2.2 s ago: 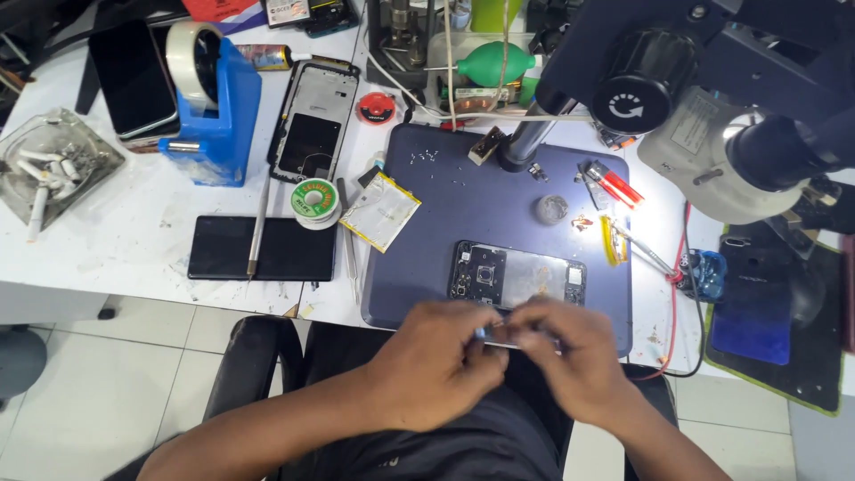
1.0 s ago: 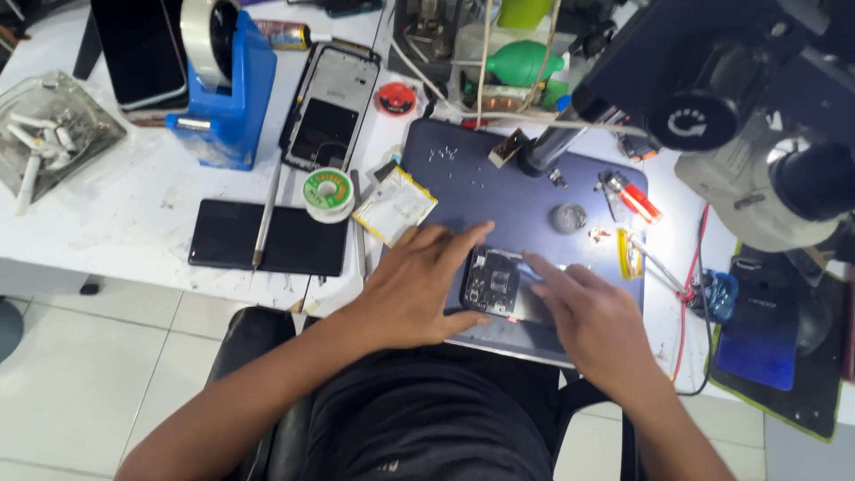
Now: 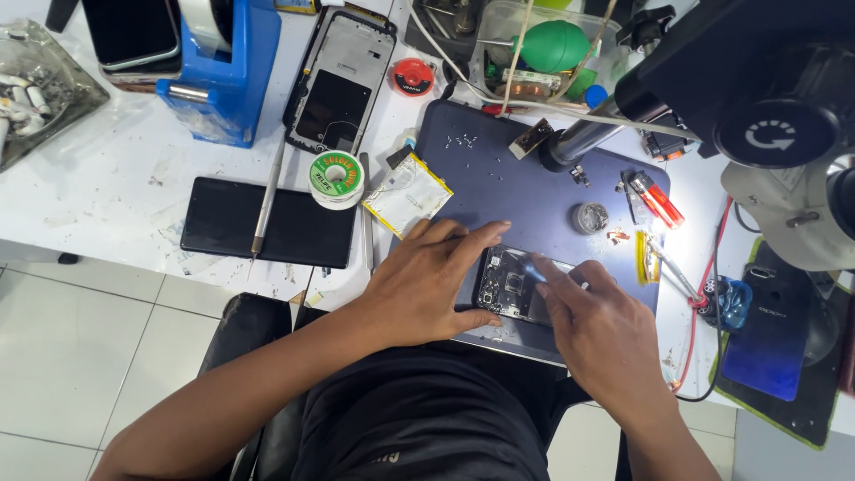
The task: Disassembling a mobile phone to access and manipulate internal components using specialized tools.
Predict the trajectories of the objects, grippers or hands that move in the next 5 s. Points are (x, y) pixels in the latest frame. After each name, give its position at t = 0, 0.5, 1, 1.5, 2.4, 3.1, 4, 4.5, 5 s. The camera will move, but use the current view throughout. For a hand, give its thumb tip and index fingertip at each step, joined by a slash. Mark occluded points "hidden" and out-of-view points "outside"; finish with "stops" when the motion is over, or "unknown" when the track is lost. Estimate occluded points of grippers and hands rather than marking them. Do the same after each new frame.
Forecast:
blue-handled precision knife: (540, 277) (537, 277) (534, 272) (531, 272) (532, 272) (545, 272) (758, 289) outside (670, 286)
opened phone with exposed circuit board: (538, 289) (540, 288) (539, 288) (541, 288) (542, 289) (542, 288) (557, 296) (553, 299) (542, 283)
left hand: (498, 327)/(506, 224) (497, 326)/(506, 227) (497, 326)/(507, 226) (497, 327)/(502, 221) (496, 325)/(502, 223) (497, 326)/(502, 224) (517, 386)/(557, 290) (521, 369)/(546, 241) (499, 322)/(492, 232)

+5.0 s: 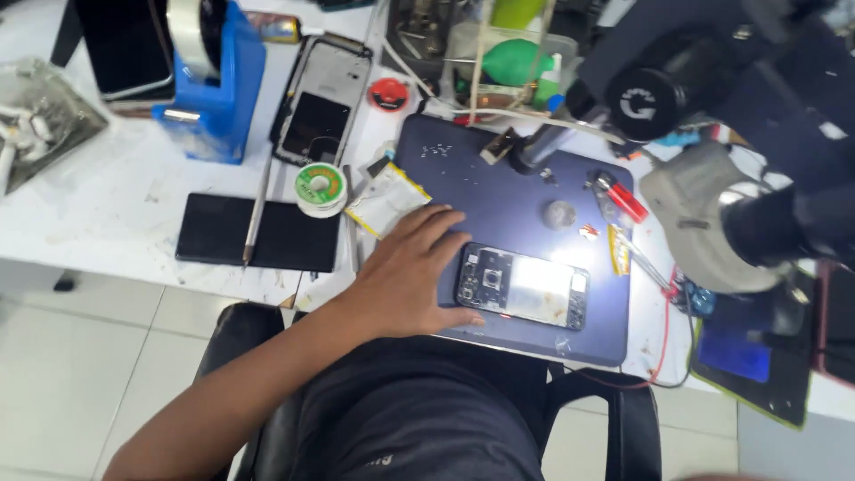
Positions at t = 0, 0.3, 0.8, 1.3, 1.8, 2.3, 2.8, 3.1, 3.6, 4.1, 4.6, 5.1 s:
blue-handled precision knife: (643, 286) (526, 281) (523, 282) (517, 282) (513, 284) (511, 285) (513, 285) (513, 284) (513, 283) (512, 286) (517, 281) (538, 279)
opened phone with exposed circuit board: (522, 286) (521, 289) (519, 308) (516, 310) (517, 309) (517, 309) (520, 310) stops
left hand: (483, 323)/(474, 239) (482, 323)/(477, 248) (476, 327)/(482, 257) (475, 328)/(484, 259) (476, 328)/(483, 258) (477, 328)/(483, 258) (477, 328)/(485, 256) (478, 328)/(485, 257) (477, 328)/(486, 257) (478, 329)/(487, 258) (478, 329)/(486, 254) (487, 284)/(483, 258)
right hand: (784, 410)/(777, 357) (521, 300)/(512, 262) (527, 293)/(512, 266) (525, 293)/(509, 268) (524, 297)/(504, 267) (521, 295)/(503, 268) (523, 293)/(506, 268) (520, 294)/(505, 271) (520, 295)/(504, 270) (522, 294)/(507, 271) (523, 290)/(510, 264) (541, 282)/(527, 264)

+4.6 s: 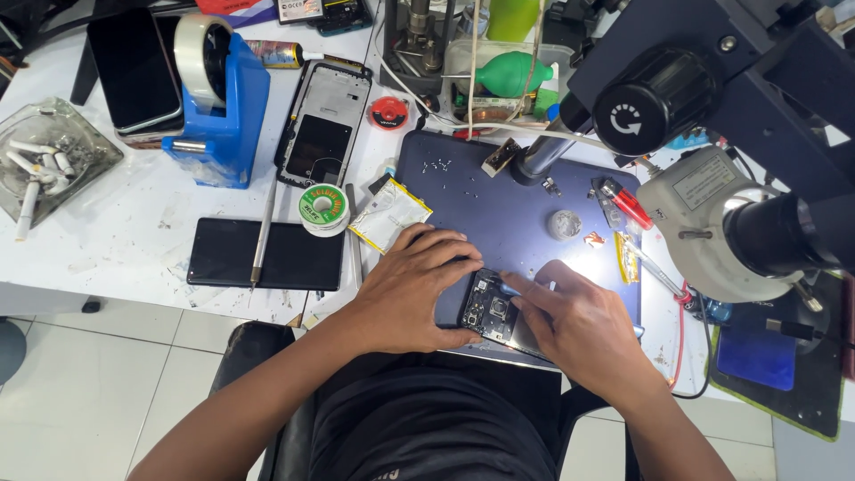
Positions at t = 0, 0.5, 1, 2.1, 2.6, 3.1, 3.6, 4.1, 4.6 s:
blue-handled precision knife: (513, 291) (533, 288) (548, 281) (539, 276) (546, 277) (515, 361) (488, 373) (520, 358) (541, 317)
left hand: (476, 342)/(481, 266) (482, 296)/(479, 270) (488, 265)/(472, 280) (463, 227)/(435, 246) (388, 145)/(400, 136) (535, 280)/(555, 304) (498, 375)/(474, 395) (543, 310)/(570, 300) (477, 348)/(483, 252)
right hand: (520, 300)/(505, 275) (537, 292)/(523, 273) (549, 285)/(540, 273) (547, 288)/(538, 272) (545, 290)/(543, 272) (528, 333)/(529, 325) (551, 386)/(556, 399) (531, 347)/(510, 309) (514, 321)/(500, 292)

